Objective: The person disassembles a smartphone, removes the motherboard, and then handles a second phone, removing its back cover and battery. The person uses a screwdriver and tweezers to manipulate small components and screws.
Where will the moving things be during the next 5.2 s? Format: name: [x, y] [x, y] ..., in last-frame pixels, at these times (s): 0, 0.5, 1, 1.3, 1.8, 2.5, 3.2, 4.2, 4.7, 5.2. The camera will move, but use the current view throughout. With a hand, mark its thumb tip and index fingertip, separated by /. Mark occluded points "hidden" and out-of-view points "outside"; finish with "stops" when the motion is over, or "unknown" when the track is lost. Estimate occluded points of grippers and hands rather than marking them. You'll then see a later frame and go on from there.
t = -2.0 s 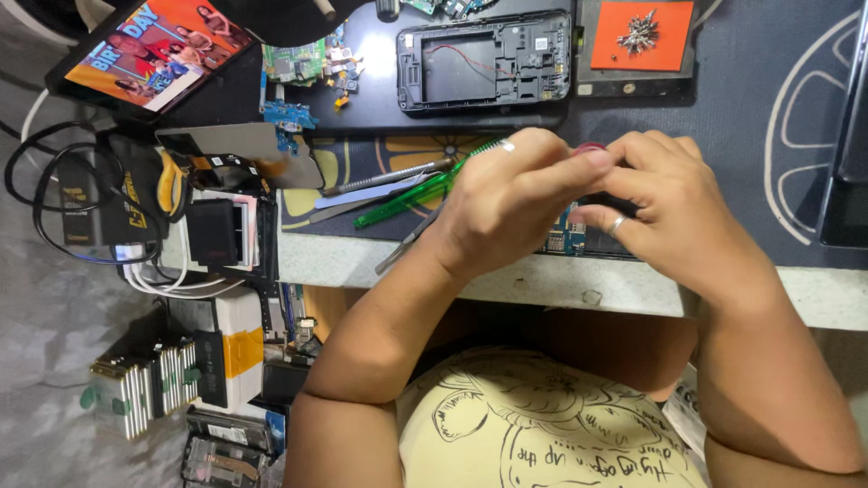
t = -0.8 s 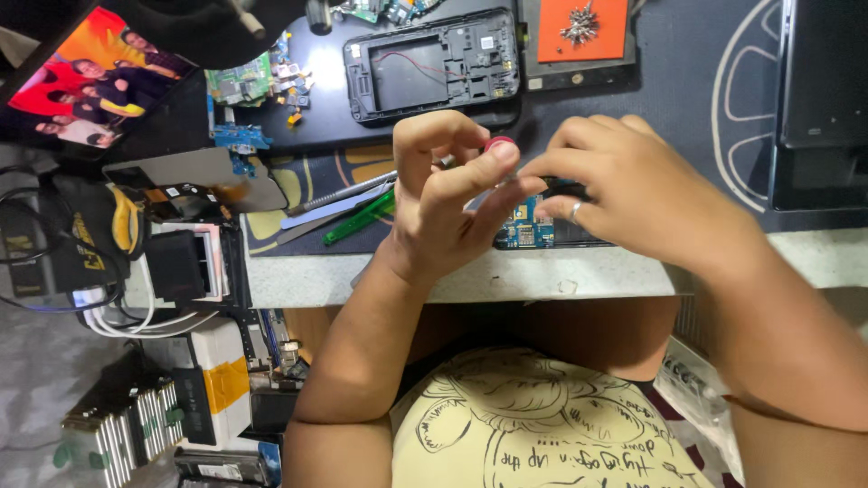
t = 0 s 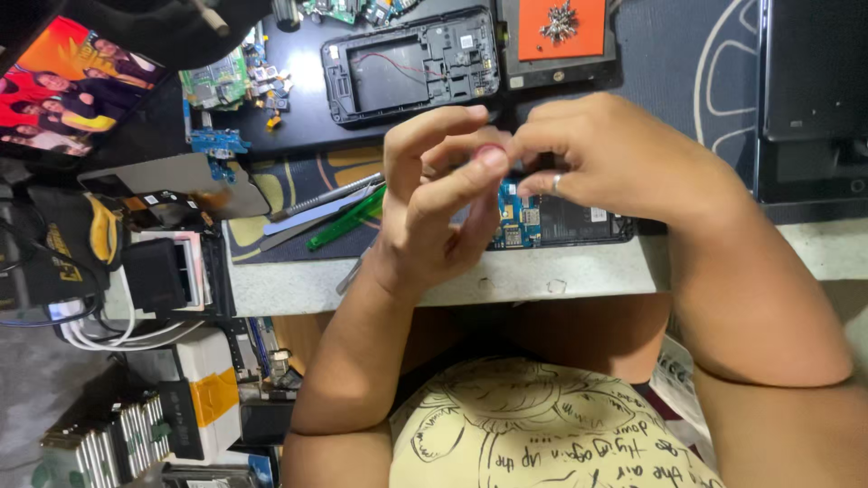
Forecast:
silver screwdriver with red cap: [488, 157] [497, 161] [475, 160] [462, 160] [448, 165] [399, 253] [412, 231] [427, 237] [401, 236] [413, 232]
blue phone motherboard: [515, 216] [515, 216] [515, 216] [515, 216] [515, 216] [502, 214] [513, 233] stops
black smartphone body with screen: [562, 214] [562, 214] [562, 214] [562, 214] [562, 214] [545, 210] [551, 228] [552, 229] stops
small silver phone component: hidden hidden hidden hidden hidden hidden hidden [482, 212] [463, 215] [472, 210]
left hand: [496, 173]/[488, 155] [512, 178]/[501, 158] [499, 169]/[459, 152] [492, 168]/[438, 157] [472, 171]/[426, 154] [402, 257]/[388, 242] [413, 247]/[438, 218] [431, 254]/[451, 217] [410, 246]/[435, 218] [425, 246]/[444, 214]
right hand: [522, 195]/[510, 161] [520, 191]/[520, 167] [524, 197]/[501, 176] [509, 194]/[505, 175] [500, 184]/[492, 167] [522, 240]/[505, 178] [526, 258]/[505, 199] [523, 258]/[504, 199] [525, 260]/[504, 199] [507, 238]/[498, 200]

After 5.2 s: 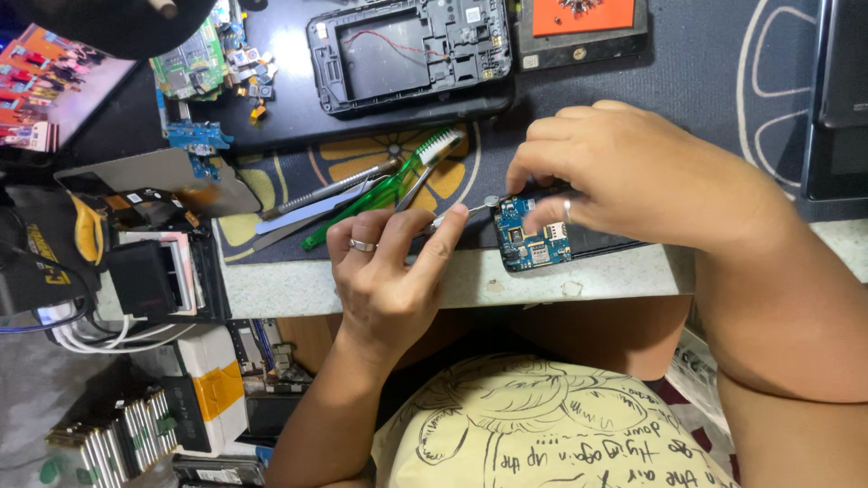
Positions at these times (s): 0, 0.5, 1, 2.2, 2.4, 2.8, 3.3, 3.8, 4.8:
silver screwdriver with red cap: [426, 225] [426, 222] [436, 223] [478, 239] [488, 239] [484, 240] [481, 275] [491, 276] [491, 273]
blue phone motherboard: [533, 230] [533, 230] [533, 230] [535, 222] [534, 224] [533, 207] [535, 194] stops
black smartphone body with screen: [576, 228] [578, 234] [576, 225] [576, 224] [577, 226] [575, 213] stops
left hand: [439, 240]/[461, 206] [429, 236]/[453, 200] [446, 227]/[441, 198] [495, 238]/[514, 192] [493, 247]/[513, 196] [488, 248]/[513, 185] [480, 260]/[494, 234] stops
right hand: [529, 231]/[520, 190] [512, 180]/[527, 167] [577, 270]/[554, 188] [542, 268]/[565, 189] [539, 267]/[567, 191] [531, 251]/[568, 174] [571, 204]/[574, 153] [598, 175]/[580, 165] [611, 185]/[581, 166]

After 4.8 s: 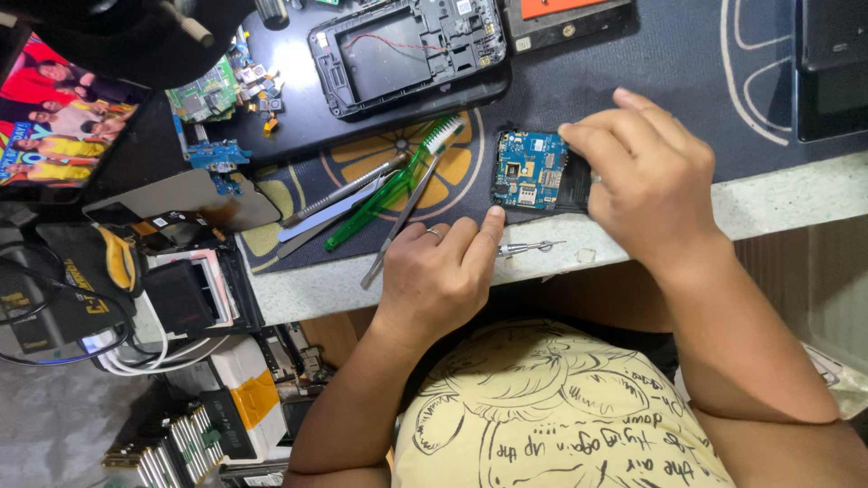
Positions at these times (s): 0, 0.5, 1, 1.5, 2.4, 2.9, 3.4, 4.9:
silver screwdriver with red cap: [494, 251] [494, 253] [493, 252] [495, 253] [515, 243] [526, 238] [514, 255] [453, 148]
blue phone motherboard: [529, 169] [528, 169] [529, 170] [527, 171] [561, 151] [570, 156] [572, 165] [551, 171]
black smartphone body with screen: [570, 178] [569, 177] [571, 179] [569, 179] [575, 189] [574, 198] [568, 203] [558, 212]
left hand: [477, 241]/[497, 210] [479, 243]/[497, 211] [480, 239]/[497, 210] [479, 242]/[497, 211] [511, 235]/[535, 191] [517, 233]/[542, 184] [515, 242]/[538, 203] [466, 162]/[406, 125]
right hand: [603, 148]/[570, 133] [594, 138]/[570, 132] [582, 134]/[575, 134] [585, 138]/[580, 139] [610, 171]/[602, 125] [603, 192]/[577, 101] [581, 209]/[595, 125] [565, 208]/[558, 134]

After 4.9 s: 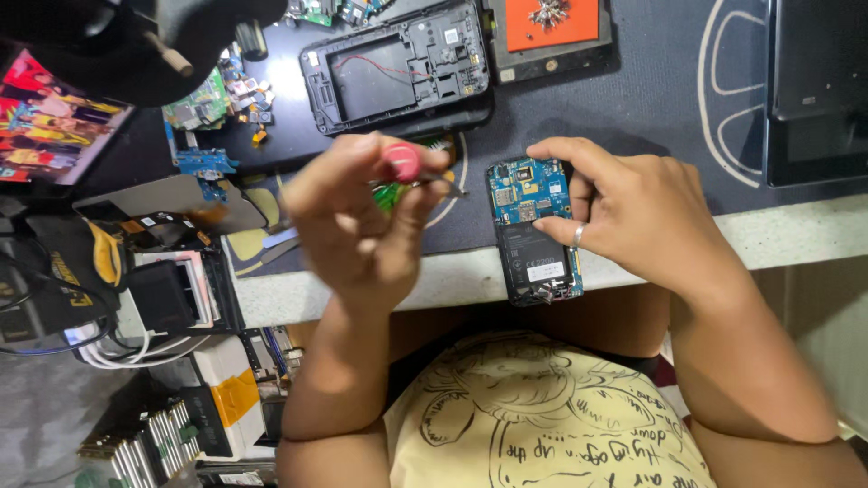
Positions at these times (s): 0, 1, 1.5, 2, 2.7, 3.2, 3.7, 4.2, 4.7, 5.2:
silver screwdriver with red cap: [420, 172] [479, 184] [481, 183] [495, 189] [488, 190] [488, 184] [492, 186] [480, 183] [405, 179] [400, 167]
blue phone motherboard: [529, 191] [528, 193] [530, 192] [534, 194] [531, 195] [528, 194] [533, 193] [537, 193] [555, 182] [537, 166]
black smartphone body with screen: [534, 232] [530, 231] [532, 230] [523, 239] [520, 242] [516, 241] [520, 238] [524, 236] [535, 240] [535, 240]
left hand: [435, 184]/[372, 149] [484, 192]/[471, 176] [486, 189]/[474, 172] [499, 211]/[508, 183] [488, 189]/[494, 180] [497, 197]/[488, 171] [488, 192]/[485, 175] [495, 197]/[471, 176] [425, 197]/[325, 162] [416, 180]/[317, 143]
right hand: [542, 228]/[536, 156] [541, 231]/[535, 158] [542, 230]/[535, 159] [539, 233]/[534, 155] [536, 230]/[538, 156] [534, 233]/[534, 156] [538, 232]/[541, 157] [549, 236]/[551, 161] [561, 229]/[569, 147] [553, 210]/[570, 103]

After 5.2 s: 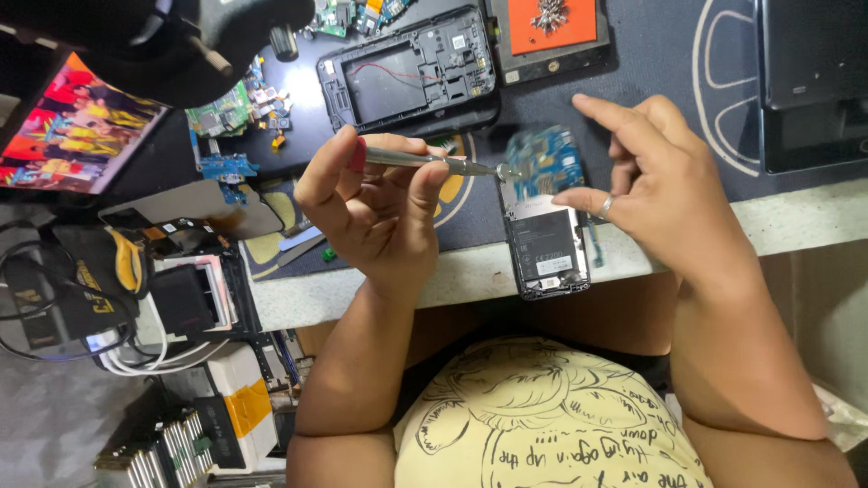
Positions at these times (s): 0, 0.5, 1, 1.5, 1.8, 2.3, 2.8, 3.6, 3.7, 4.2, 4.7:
silver screwdriver with red cap: [420, 161] [424, 159] [429, 160] [412, 156] [389, 176] [461, 210] [493, 204] [487, 199] [492, 200] [526, 224] [402, 113]
blue phone motherboard: [545, 161] [546, 142] [546, 142] [548, 147] [569, 127] [617, 36] [597, 25] [569, 54] [571, 59] [670, 72] [713, 20]
small silver phone component: [505, 172] [516, 172] [519, 172] [502, 167] [472, 219] hidden hidden hidden hidden hidden hidden
left hand: [434, 174]/[345, 139] [438, 172]/[352, 141] [443, 171]/[358, 140] [422, 168]/[336, 137] [388, 174]/[295, 115] [467, 201]/[457, 135] [552, 227]/[545, 190] [543, 212]/[543, 185] [558, 217]/[544, 196] [556, 218]/[553, 212] [387, 110]/[374, 65]
right hand: [561, 203]/[576, 101] [531, 209]/[533, 171] [537, 175]/[532, 146] [607, 172]/[620, 156] [636, 150]/[641, 137] [632, 123]/[636, 122] [609, 122]/[600, 124] [597, 143]/[609, 135] [600, 146]/[612, 140] [644, 171]/[640, 165] [643, 125]/[622, 123]

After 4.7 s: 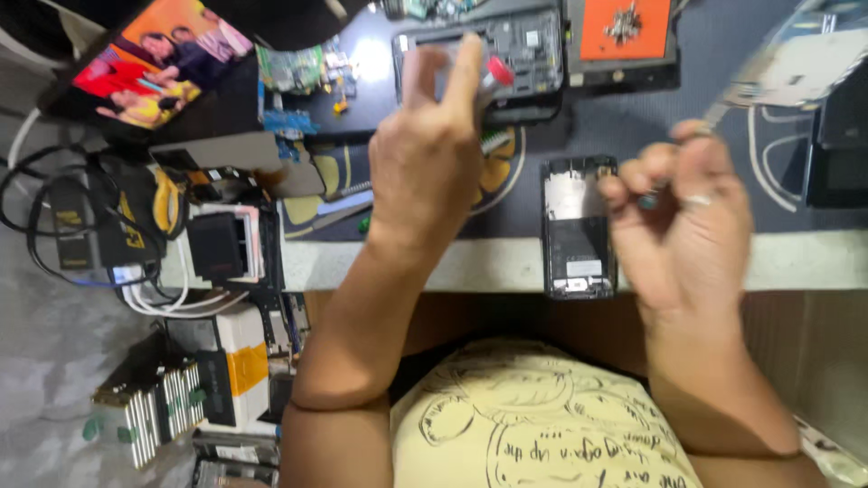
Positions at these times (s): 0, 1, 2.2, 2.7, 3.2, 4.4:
silver screwdriver with red cap: [483, 92] [481, 228] [247, 73] [462, 260] [489, 284] [513, 284]
blue phone motherboard: [800, 57] [577, 176] hidden hidden hidden hidden
black smartphone body with screen: [579, 228] [579, 228] [579, 228] [590, 220] [671, 174] [656, 181]
left hand: [468, 88]/[469, 41] [482, 231]/[478, 213] [268, 71]/[251, 100] [479, 234]/[494, 217] [502, 253]/[523, 236] [549, 268]/[541, 244]
right hand: [710, 146]/[688, 142] [498, 220]/[500, 193] [654, 211]/[683, 201] [580, 289]/[605, 260] [751, 211]/[734, 209] [628, 239]/[717, 166]

